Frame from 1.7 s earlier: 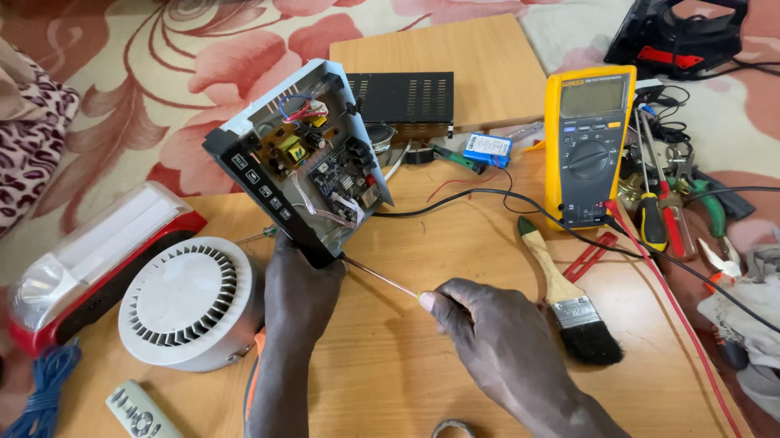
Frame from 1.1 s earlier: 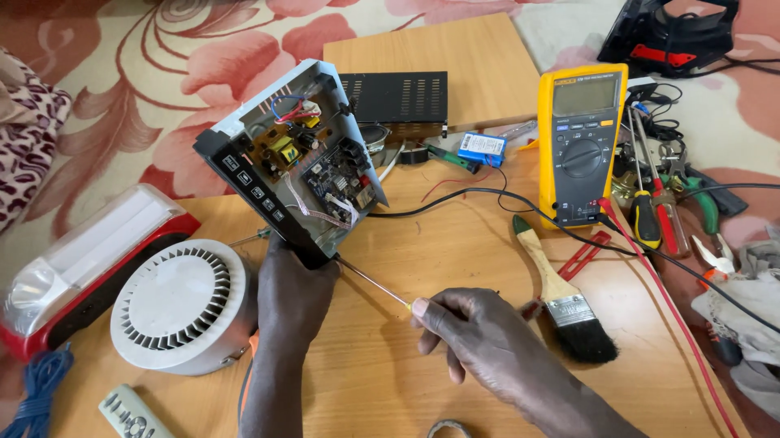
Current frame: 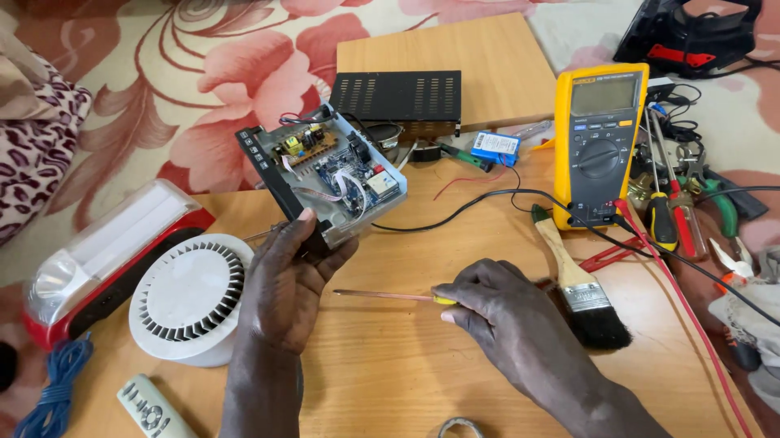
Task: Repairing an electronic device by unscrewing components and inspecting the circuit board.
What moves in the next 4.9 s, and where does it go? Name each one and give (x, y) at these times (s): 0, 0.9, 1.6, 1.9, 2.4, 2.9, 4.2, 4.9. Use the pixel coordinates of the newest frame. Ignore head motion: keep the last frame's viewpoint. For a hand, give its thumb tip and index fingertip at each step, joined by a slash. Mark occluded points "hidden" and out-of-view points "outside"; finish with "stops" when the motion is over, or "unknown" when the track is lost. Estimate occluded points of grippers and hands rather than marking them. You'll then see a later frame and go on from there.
open electronic device chassis with circuit boards: (325, 176) (427, 192) (450, 180) (452, 181) (453, 183) stops
left hand: (307, 216)/(313, 220) (380, 244)/(393, 244) (421, 265)/(406, 233) (415, 253)/(394, 228) (416, 252)/(395, 219) (427, 249)/(430, 265) (422, 252)/(432, 258) (441, 258)/(442, 260)
right hand: (446, 314)/(435, 289) (476, 239)/(458, 223) (493, 229)/(481, 214) (496, 228)/(482, 215) (500, 225)/(486, 219) (503, 221)/(483, 216) (507, 218)/(493, 209) (505, 217)/(490, 206)

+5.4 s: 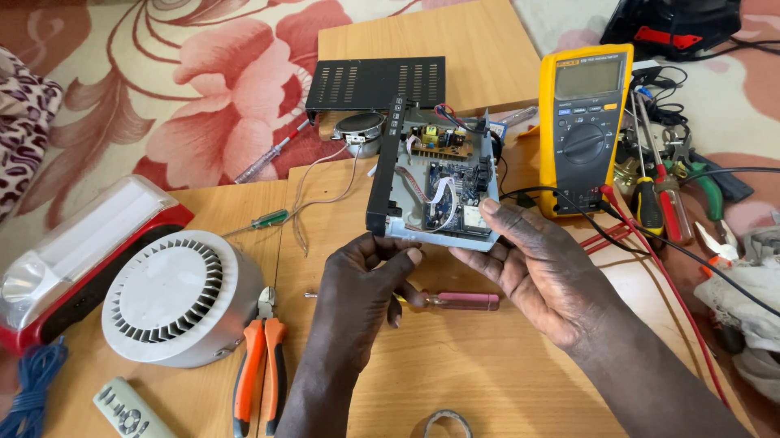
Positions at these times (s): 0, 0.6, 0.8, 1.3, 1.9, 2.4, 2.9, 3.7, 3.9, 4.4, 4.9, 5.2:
open electronic device chassis with circuit boards: (438, 176) (440, 175) (440, 172) (437, 176) (438, 175) (437, 175) (409, 185) (377, 211) (379, 214) (364, 213) (374, 216) (373, 215)
left hand: (419, 252)/(417, 251) (410, 243)/(407, 244) (410, 242)/(410, 245) (418, 258)/(414, 255) (422, 243)/(419, 255) (418, 245)/(419, 256) (315, 201)/(365, 205) (311, 210)/(366, 194) (305, 211)/(365, 189) (305, 217)/(349, 219) (311, 215)/(361, 198) (309, 214)/(363, 202)
right hand: (489, 206)/(476, 199) (492, 207)/(480, 197) (494, 206)/(482, 196) (489, 207)/(474, 202) (491, 206)/(477, 198) (488, 205)/(472, 200) (469, 239)/(461, 216) (449, 235)/(465, 186) (449, 225)/(476, 176) (421, 257)/(423, 244) (447, 235)/(437, 220) (449, 231)/(438, 213)

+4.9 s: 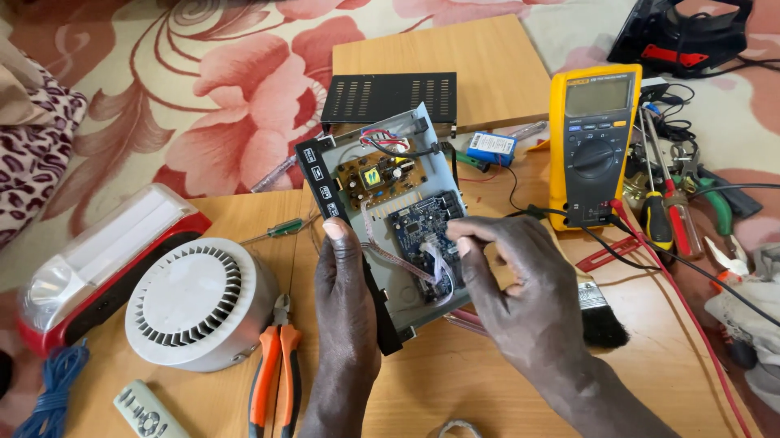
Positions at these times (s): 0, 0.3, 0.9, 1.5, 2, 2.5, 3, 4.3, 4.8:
open electronic device chassis with circuit boards: (390, 226) (389, 226) (378, 223) (360, 213) (360, 210) (371, 211) (377, 213) (384, 215) (384, 212)
left hand: (331, 225)/(377, 208) (329, 224)/(379, 212) (321, 224)/(365, 211) (297, 229)/(349, 205) (301, 231)/(341, 206) (320, 230)/(355, 207) (327, 232)/(361, 212) (343, 232)/(368, 224) (361, 230)/(370, 224)
right hand: (462, 246)/(452, 231) (463, 242)/(454, 225) (437, 278)/(435, 242) (454, 268)/(453, 254) (452, 257)/(449, 245) (452, 255)/(446, 236) (458, 255)/(450, 237) (446, 254)/(445, 241) (455, 259)/(452, 249)

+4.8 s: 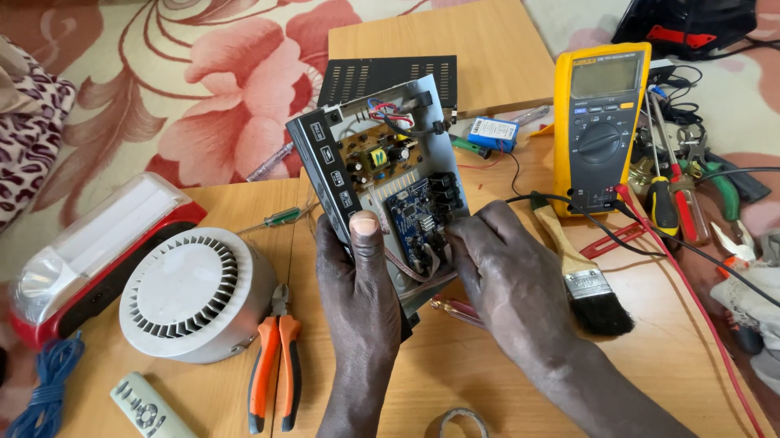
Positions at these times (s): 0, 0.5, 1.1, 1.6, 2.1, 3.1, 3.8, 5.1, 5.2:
open electronic device chassis with circuit boards: (385, 198) (385, 190) (384, 189) (386, 188) (389, 188) (391, 190) (403, 174) (355, 198) (355, 199)
left hand: (361, 217)/(371, 212) (379, 224)/(373, 221) (377, 223)/(372, 223) (380, 223)/(373, 227) (387, 224)/(379, 236) (393, 220)/(381, 232) (424, 243)/(385, 234) (332, 218)/(347, 228) (331, 219)/(347, 224)
right hand: (457, 248)/(454, 237) (456, 240)/(463, 238) (449, 247)/(446, 229) (453, 244)/(447, 228) (452, 245)/(444, 231) (453, 248)/(454, 232) (453, 239)/(458, 224) (418, 273)/(408, 257) (420, 274)/(411, 258)

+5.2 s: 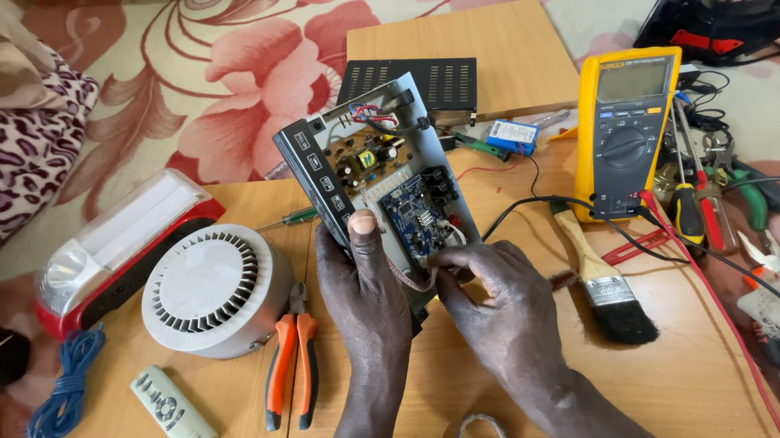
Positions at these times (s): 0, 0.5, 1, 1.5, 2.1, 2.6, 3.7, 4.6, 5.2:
left hand: (357, 216)/(369, 222) (358, 213)/(368, 217) (360, 213)/(371, 218) (361, 213)/(372, 220) (357, 208)/(373, 214) (360, 209)/(372, 213) (375, 209)/(378, 210) stops
right hand: (441, 274)/(432, 258) (439, 272)/(433, 258) (444, 279)/(438, 267) (441, 279)/(438, 268) (445, 278)/(438, 277) (438, 278)/(435, 272) (457, 259)/(454, 249) (442, 276)/(437, 254) (444, 277)/(438, 257)

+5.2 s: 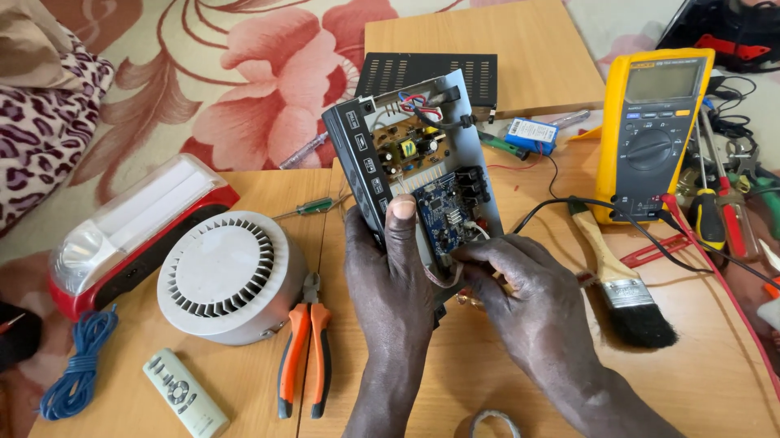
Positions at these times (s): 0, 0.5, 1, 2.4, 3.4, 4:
open electronic device chassis with circuit boards: (414, 189) (412, 190) (406, 192) (406, 192) (476, 200) (481, 216)
left hand: (398, 201)/(401, 210) (393, 202)/(399, 212) (385, 200)/(394, 208) (386, 200)/(396, 212) (406, 189)/(440, 210) (449, 205)/(448, 191)
right hand: (462, 273)/(456, 253) (460, 277)/(455, 261) (460, 273)/(454, 263) (465, 274)/(452, 267) (549, 202)/(517, 234) (557, 203)/(551, 247)

